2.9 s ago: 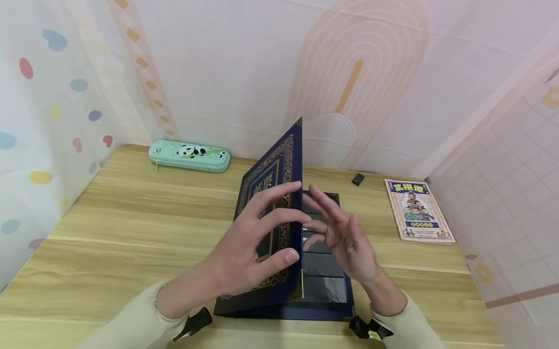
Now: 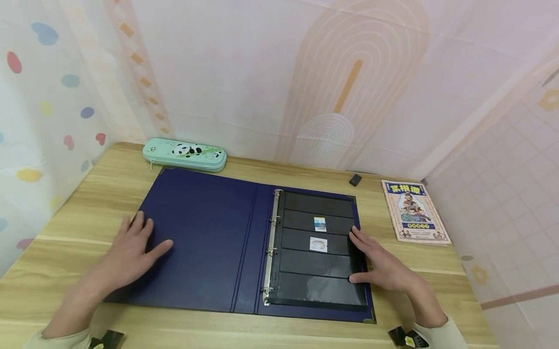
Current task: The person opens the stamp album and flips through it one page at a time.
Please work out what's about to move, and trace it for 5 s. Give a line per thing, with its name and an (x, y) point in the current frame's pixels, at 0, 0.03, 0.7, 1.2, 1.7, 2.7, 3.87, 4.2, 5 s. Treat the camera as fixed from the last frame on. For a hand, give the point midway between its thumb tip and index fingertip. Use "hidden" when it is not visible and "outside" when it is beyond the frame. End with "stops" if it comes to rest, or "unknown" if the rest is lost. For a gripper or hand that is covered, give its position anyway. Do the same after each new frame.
black album page with blue and white stamps: (317, 247) (317, 247) (317, 247) (317, 247) (317, 247) (317, 248) (317, 246) (316, 245) (287, 243)
left hand: (150, 230) (154, 230) (215, 247) (230, 254) (229, 254) (230, 254) (233, 251) (243, 246) (255, 226)
right hand: (334, 253) (334, 253) (335, 248) (335, 215) (333, 212) (331, 218) (345, 239) (338, 236) (296, 235)

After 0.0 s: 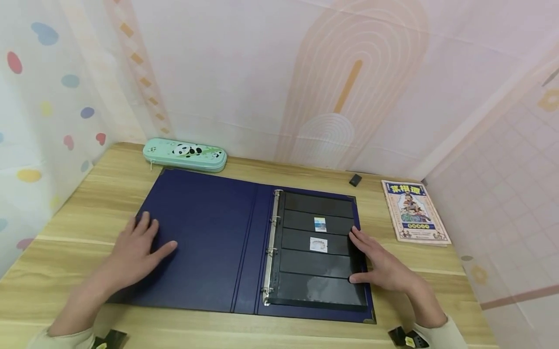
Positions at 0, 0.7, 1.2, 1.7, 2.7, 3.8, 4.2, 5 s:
black album page with blue and white stamps: (317, 247) (317, 247) (317, 247) (317, 247) (317, 248) (318, 247) (316, 245) (288, 243)
left hand: (154, 231) (215, 247) (230, 254) (229, 254) (230, 254) (233, 252) (243, 246) (255, 227)
right hand: (335, 253) (335, 248) (336, 215) (333, 212) (331, 218) (345, 239) (338, 236) (297, 235)

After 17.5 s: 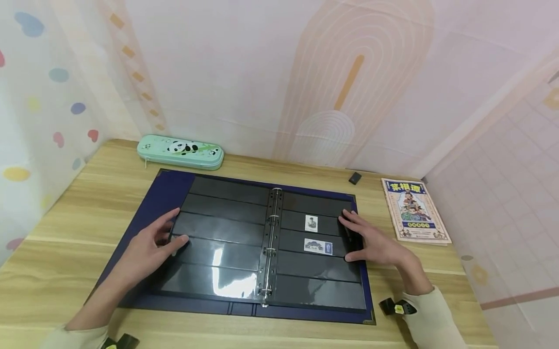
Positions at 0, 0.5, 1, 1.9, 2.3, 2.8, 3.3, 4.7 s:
left hand: (172, 222) (178, 230) (183, 233) (204, 241) (204, 241) (204, 241) (204, 241) (231, 226)
right hand: (327, 236) (326, 236) (327, 236) (330, 221) (330, 214) (327, 217) (332, 214) (326, 230)

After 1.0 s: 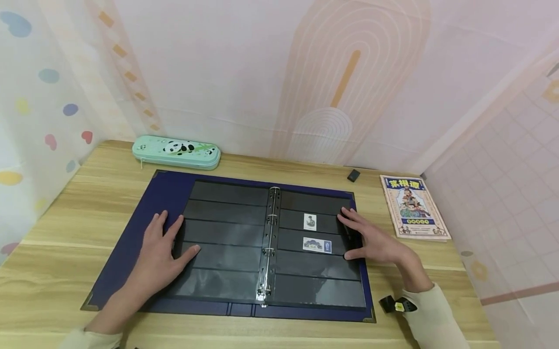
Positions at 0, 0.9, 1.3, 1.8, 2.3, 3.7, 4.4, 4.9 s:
black album page with portrait and blue stamps: (315, 246) (315, 246) (315, 246) (316, 246) (316, 246) (315, 244) (298, 243) (280, 240)
left hand: (181, 234) (202, 242) (202, 242) (202, 242) (202, 242) (229, 226) (254, 224) (251, 224)
right hand: (326, 234) (328, 220) (329, 212) (326, 215) (330, 212) (325, 228) (295, 230) (291, 233)

